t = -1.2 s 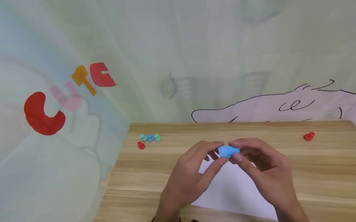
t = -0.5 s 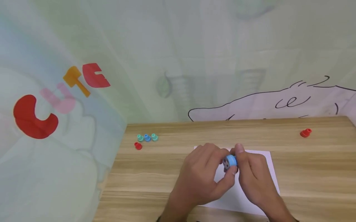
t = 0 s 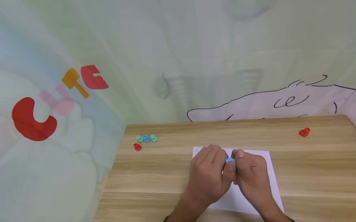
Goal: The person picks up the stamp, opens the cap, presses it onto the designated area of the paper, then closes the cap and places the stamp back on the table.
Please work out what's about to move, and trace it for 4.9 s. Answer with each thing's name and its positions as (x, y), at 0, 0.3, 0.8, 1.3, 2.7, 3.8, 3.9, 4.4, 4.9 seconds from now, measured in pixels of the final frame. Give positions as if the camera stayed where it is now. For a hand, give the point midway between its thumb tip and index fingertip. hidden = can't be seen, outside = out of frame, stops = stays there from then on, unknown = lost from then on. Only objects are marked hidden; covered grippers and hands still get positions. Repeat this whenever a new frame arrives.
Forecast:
blue stamp: (233, 163) (235, 159) (234, 150) (232, 140) (223, 149) (223, 149) (223, 149) (231, 138) (230, 152)
blue stamp cap: (228, 162) (218, 160) (201, 157) (184, 154) (183, 156) (179, 154) (178, 154) (189, 151) (216, 155)
left hand: (220, 162) (201, 158) (190, 153) (176, 153) (175, 154) (173, 155) (173, 155) (185, 152) (209, 155)
right hand: (228, 161) (230, 157) (229, 149) (223, 139) (215, 149) (215, 150) (216, 150) (223, 138) (227, 153)

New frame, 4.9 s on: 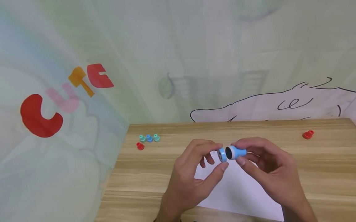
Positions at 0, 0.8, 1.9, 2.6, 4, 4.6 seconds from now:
blue stamp: (235, 152) (233, 163) (228, 161) (210, 150) (148, 146) (153, 147)
blue stamp cap: (222, 155) (225, 163) (230, 164) (214, 151) (149, 147) (154, 149)
left hand: (215, 155) (219, 165) (219, 165) (198, 149) (141, 143) (188, 145)
right hand: (232, 153) (227, 163) (226, 159) (237, 154) (255, 160) (251, 161)

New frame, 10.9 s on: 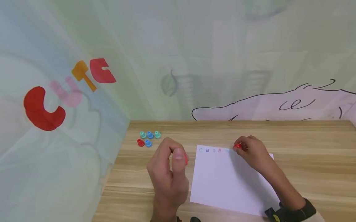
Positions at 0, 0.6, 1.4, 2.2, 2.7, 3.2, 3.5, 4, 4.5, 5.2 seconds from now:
red stamp: (238, 146) (233, 149) (233, 148) (243, 136) (237, 154) (237, 160) (237, 162) (229, 168) (230, 170) (230, 165)
red stamp cap: (186, 160) (185, 161) hidden (188, 147) (219, 158) (227, 161) (226, 162) (225, 157) (228, 160) (229, 156)
left hand: (175, 152) (173, 151) (175, 151) (184, 147) (214, 157) (219, 159) (221, 161) (217, 157) (222, 167) (221, 163)
right hand: (227, 148) (224, 150) (224, 150) (236, 137) (234, 156) (231, 161) (229, 165) (229, 168) (228, 171) (227, 166)

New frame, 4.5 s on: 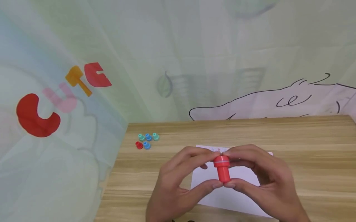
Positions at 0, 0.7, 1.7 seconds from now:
red stamp: (223, 170) (224, 165) (205, 155)
red stamp cap: (221, 160) (222, 156) (207, 150)
left hand: (214, 167) (214, 163) (203, 159)
right hand: (222, 171) (222, 165) (222, 161)

